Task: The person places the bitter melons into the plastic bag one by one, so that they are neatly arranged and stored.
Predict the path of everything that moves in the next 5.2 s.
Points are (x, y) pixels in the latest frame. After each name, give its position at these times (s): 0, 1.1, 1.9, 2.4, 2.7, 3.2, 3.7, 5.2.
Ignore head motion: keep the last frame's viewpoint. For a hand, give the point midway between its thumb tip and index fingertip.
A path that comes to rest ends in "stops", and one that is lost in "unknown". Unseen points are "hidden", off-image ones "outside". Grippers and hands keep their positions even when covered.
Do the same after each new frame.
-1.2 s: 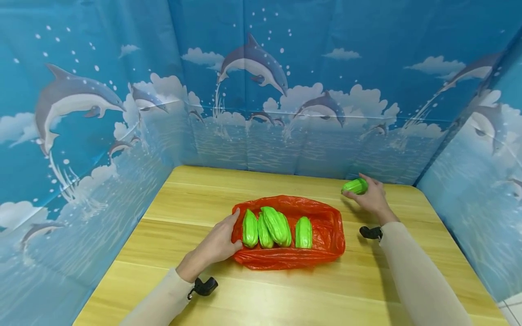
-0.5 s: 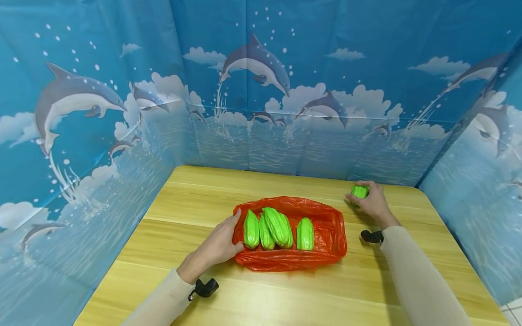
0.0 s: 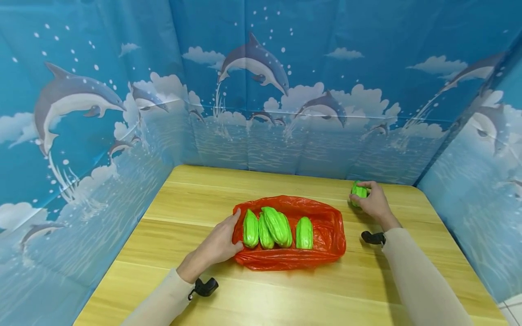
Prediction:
green bitter melon: (359, 193) (354, 195) (348, 194) (344, 193) (340, 195) (335, 198) (330, 201) (310, 216)
right hand: (363, 190) (361, 187) (356, 185) (352, 185) (348, 186) (342, 190) (336, 193) (316, 208)

